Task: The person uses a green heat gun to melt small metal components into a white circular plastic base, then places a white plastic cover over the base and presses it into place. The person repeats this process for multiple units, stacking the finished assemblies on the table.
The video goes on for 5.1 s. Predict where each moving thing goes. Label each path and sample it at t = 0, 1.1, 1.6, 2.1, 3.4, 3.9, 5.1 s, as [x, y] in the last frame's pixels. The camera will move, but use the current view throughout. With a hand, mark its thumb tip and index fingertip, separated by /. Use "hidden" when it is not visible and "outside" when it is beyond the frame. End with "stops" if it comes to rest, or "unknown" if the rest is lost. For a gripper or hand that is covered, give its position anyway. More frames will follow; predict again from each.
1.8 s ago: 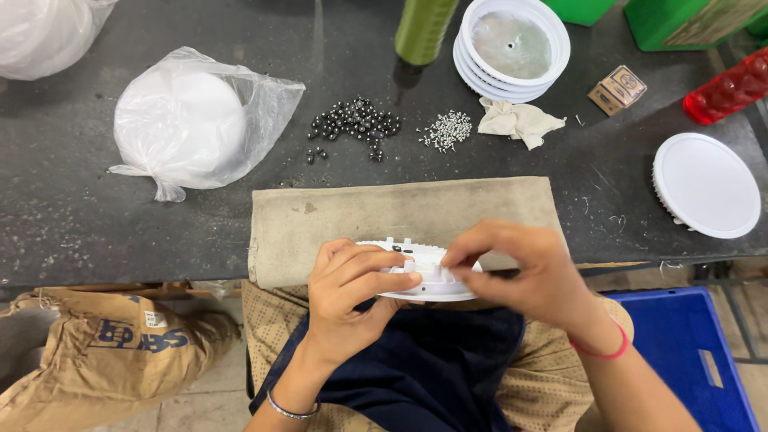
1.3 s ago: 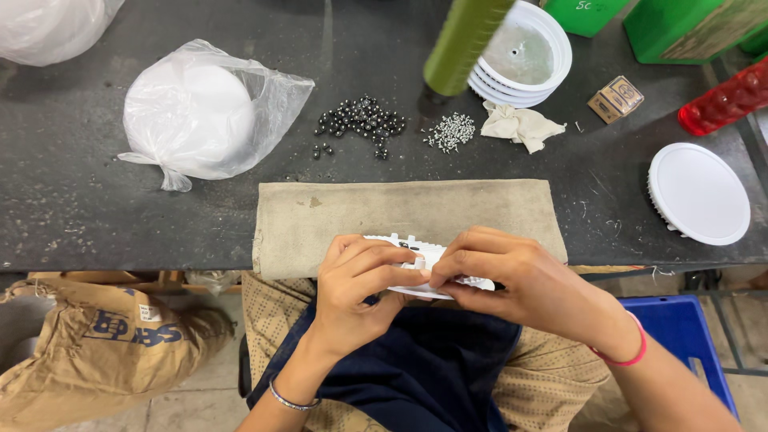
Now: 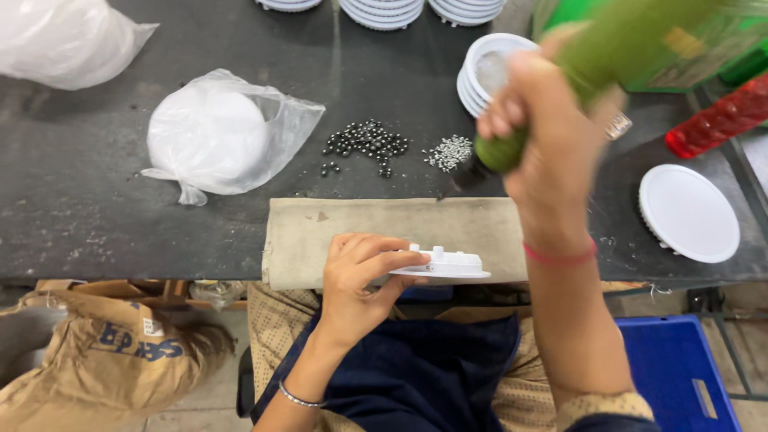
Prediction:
green electric screwdriver: [606, 54] [639, 211] [636, 204] [621, 198] [452, 27] stops
white ribbed circular plastic base: [426, 263] [421, 253] [414, 252] [401, 238] [506, 284] [695, 254] [708, 212]
left hand: [417, 279]/[421, 258] [418, 275]/[423, 257] [418, 274]/[423, 256] [419, 273]/[401, 228] [399, 288]/[421, 281] [414, 269]/[409, 219] [358, 257]/[338, 218]
right hand: [525, 54]/[533, 72] [597, 194]/[597, 205] [582, 193]/[585, 202] [553, 201]/[561, 207] [506, 266]/[473, 262] [695, 283]/[700, 280] [717, 252]/[711, 245]

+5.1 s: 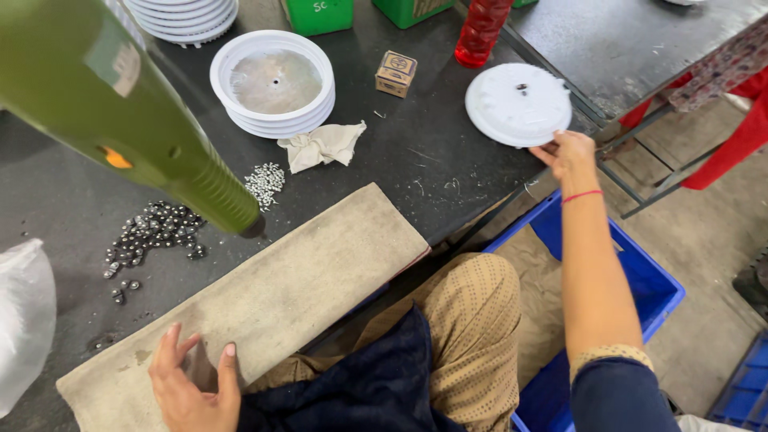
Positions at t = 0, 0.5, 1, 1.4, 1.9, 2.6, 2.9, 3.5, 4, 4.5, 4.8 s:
green electric screwdriver: [102, 102] [102, 102] [102, 102] [102, 102] [102, 102] [102, 102] [102, 102] [102, 102] [102, 102] [294, 75] [361, 116]
white ribbed circular plastic base: [518, 104] [536, 91] [481, 115] stops
white ribbed circular plastic base: [272, 76] [272, 76] [272, 76] [272, 76] [276, 44] [340, 256] [296, 313] [252, 320] [253, 305] stops
left hand: [232, 347]/[172, 329] [235, 339]/[197, 319] [243, 323]/[218, 307] [195, 336]/[161, 321] [170, 345]/[134, 331] [171, 345]/[133, 331] [171, 345]/[132, 332] [169, 336]/[133, 323] [167, 337]/[124, 321] [311, 351]/[210, 281] [308, 352]/[213, 282]
right hand: [553, 126]/[546, 122] [568, 110]/[561, 109] [416, 148]/[415, 145] [297, 116]/[289, 102] [315, 61]/[313, 46] [404, 215]/[387, 216] [307, 235]/[298, 244] [309, 362]/[281, 302] [281, 358]/[271, 295] [98, 157]/[140, 164] [211, 190]/[235, 198]

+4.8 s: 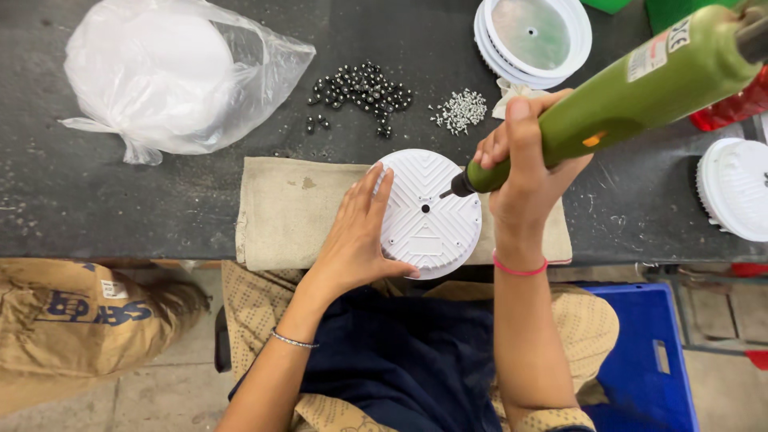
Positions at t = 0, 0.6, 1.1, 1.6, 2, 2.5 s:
green electric screwdriver: [600, 110] [569, 133] [578, 123] [555, 128] [542, 155] [557, 111]
right hand: [518, 100]/[525, 120] [497, 122]/[508, 136] [500, 112]/[510, 125] [485, 117]/[495, 129] [473, 133]/[486, 143] [488, 103]/[493, 118]

